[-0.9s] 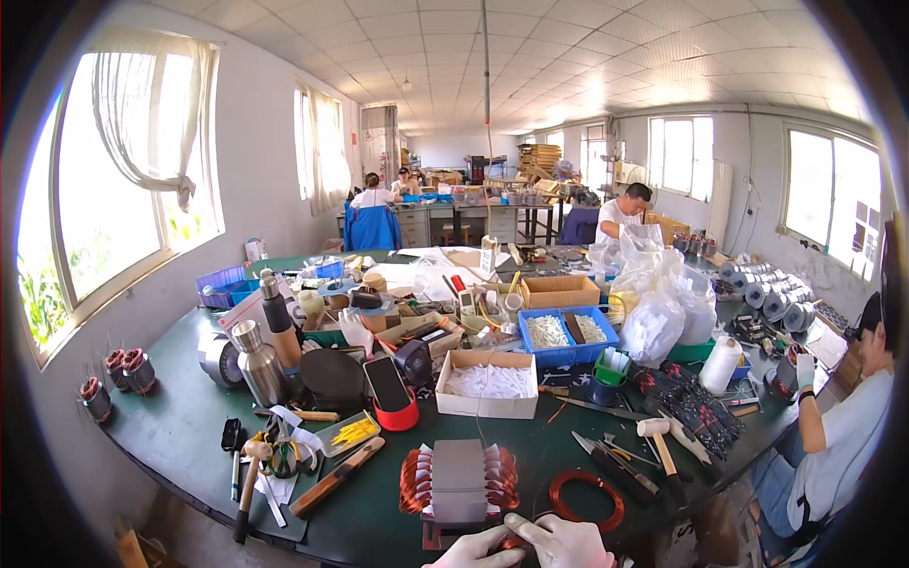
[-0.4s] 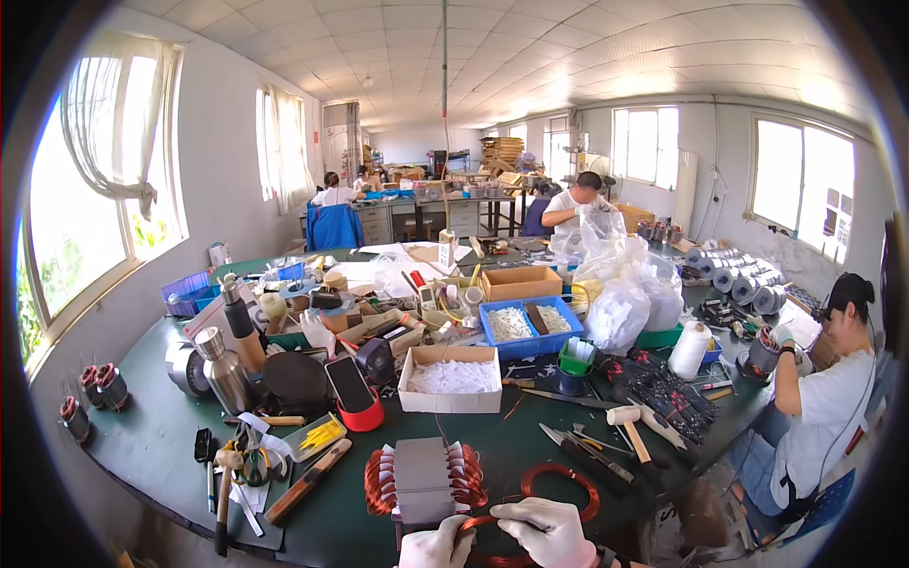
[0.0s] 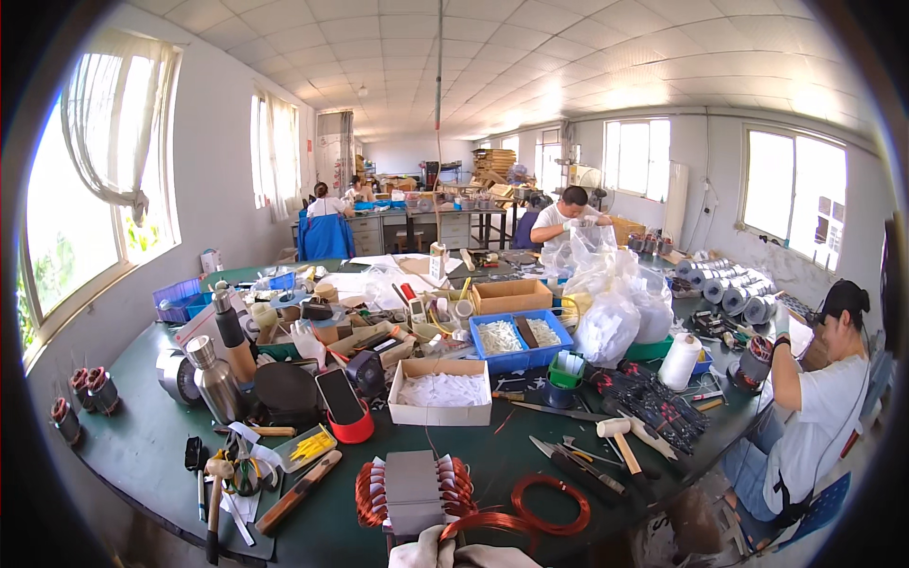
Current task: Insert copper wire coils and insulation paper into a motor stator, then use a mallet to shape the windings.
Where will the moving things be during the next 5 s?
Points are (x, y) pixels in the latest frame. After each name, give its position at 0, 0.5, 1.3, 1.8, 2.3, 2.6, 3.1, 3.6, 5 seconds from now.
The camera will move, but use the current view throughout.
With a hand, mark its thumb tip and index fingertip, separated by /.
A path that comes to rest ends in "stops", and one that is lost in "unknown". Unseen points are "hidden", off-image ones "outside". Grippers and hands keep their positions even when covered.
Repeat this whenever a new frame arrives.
motor stator with copper windings: (413, 490) (413, 490) (382, 493) (383, 492) (388, 492) (400, 497) (426, 497) (429, 498) (447, 510)
copper wire coil: (490, 534) (472, 530) (463, 509) (480, 504) (490, 503) (479, 489) hidden hidden hidden
left hand: (448, 543)/(446, 524) (422, 540)/(422, 523) (332, 497)/(347, 482) (317, 490)/(346, 481) (335, 491)/(342, 473) (350, 503)/(374, 484) (377, 502)/(385, 480) (376, 501)/(383, 494) (389, 519)/(393, 510)
right hand: outside/(455, 557) outside (473, 537)/(487, 497) (436, 516)/(468, 484) (438, 520)/(458, 478) (441, 535)/(427, 495) (462, 533)/(460, 482) (470, 486)/(466, 485) (475, 490)/(481, 491)

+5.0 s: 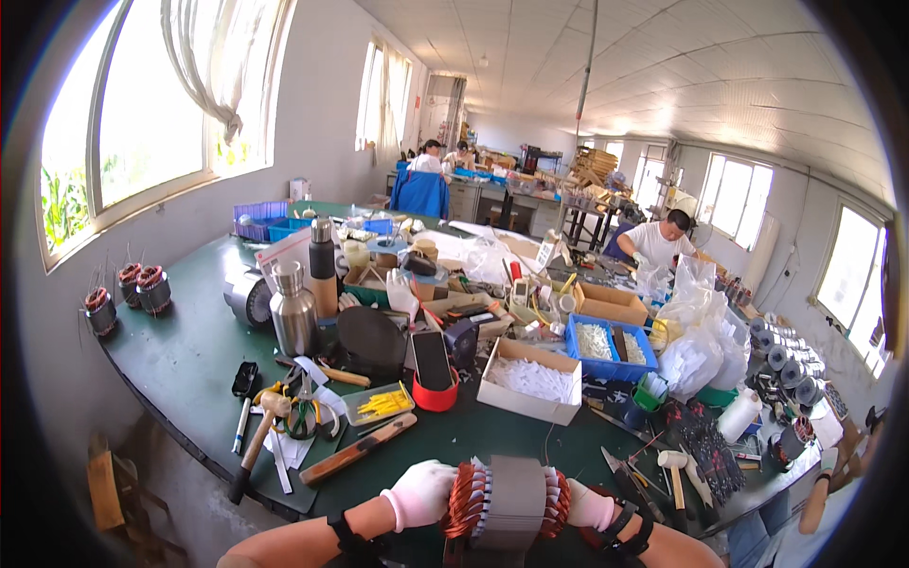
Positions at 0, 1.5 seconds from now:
motor stator with copper windings: (510, 501) (496, 522)
left hand: (455, 499)/(462, 490) (451, 517)/(449, 505)
right hand: (543, 487)/(550, 490) (568, 544)/(561, 530)

